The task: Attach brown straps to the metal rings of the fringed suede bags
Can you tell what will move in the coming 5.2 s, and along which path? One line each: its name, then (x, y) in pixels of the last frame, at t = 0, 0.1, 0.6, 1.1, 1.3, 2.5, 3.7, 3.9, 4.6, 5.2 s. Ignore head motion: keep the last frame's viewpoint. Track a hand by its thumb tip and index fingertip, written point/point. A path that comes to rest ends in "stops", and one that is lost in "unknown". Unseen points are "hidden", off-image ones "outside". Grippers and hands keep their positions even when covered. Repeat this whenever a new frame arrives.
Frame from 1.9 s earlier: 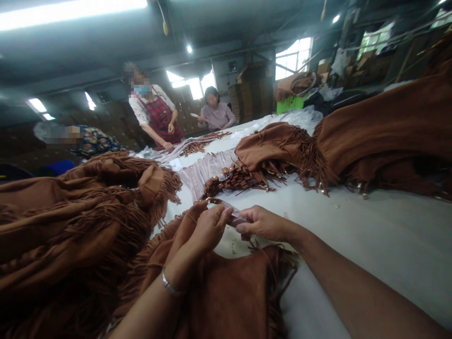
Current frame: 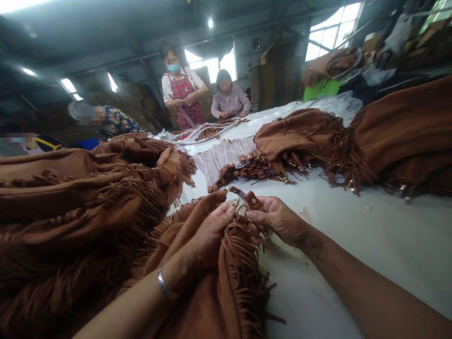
brown fringed suede bag with metal rings: (205, 273) (205, 272) (203, 271) (209, 277) (209, 281) (213, 285) (217, 289) (214, 288) (212, 274) (213, 282)
brown strap in translucent wrapping: (247, 199) (246, 198) (242, 201) (246, 202) (249, 204) (258, 207) (267, 205) (269, 208) (268, 206) (275, 206)
left hand: (242, 209)/(249, 206) (244, 211)/(250, 211) (244, 221)/(237, 210) (244, 216)/(259, 222) (244, 227)/(261, 230) (241, 222)/(263, 242) (256, 225)/(268, 242) (249, 222)/(264, 235) (242, 217)/(256, 228) (254, 227)/(262, 246)
right hand: (245, 215)/(245, 214) (245, 215)/(244, 215) (240, 217)/(241, 217) (244, 213)/(247, 216) (248, 214)/(253, 220) (256, 216)/(259, 223) (259, 228)/(269, 229) (274, 212)/(275, 218) (266, 217)/(273, 228) (270, 240)/(290, 242)

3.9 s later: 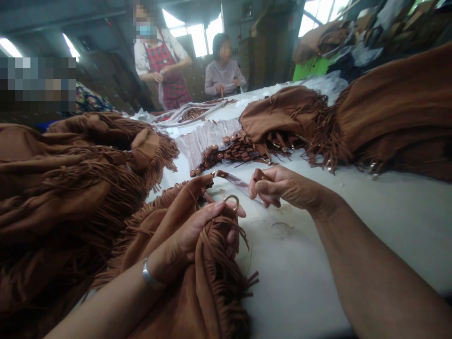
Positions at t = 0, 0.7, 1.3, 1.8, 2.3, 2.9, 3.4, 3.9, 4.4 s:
brown fringed suede bag with metal rings: (187, 268) (188, 253) (191, 259) (186, 257) (185, 258) (181, 259) (183, 251) (185, 254) (181, 257)
left hand: (226, 201)/(242, 214) (220, 196)/(234, 207) (231, 206)/(240, 224) (226, 202)/(232, 217) (220, 201)/(221, 219) (215, 201)/(223, 219) (217, 206)/(224, 213) (218, 213)/(222, 220) (218, 214)/(227, 218)
right hand: (251, 189)/(254, 196) (244, 195)/(252, 207) (249, 218)/(267, 218) (239, 212)/(251, 217) (231, 214)/(240, 221) (232, 211)/(241, 220) (230, 211)/(239, 222) (230, 218)/(239, 229) (225, 212)/(235, 225)

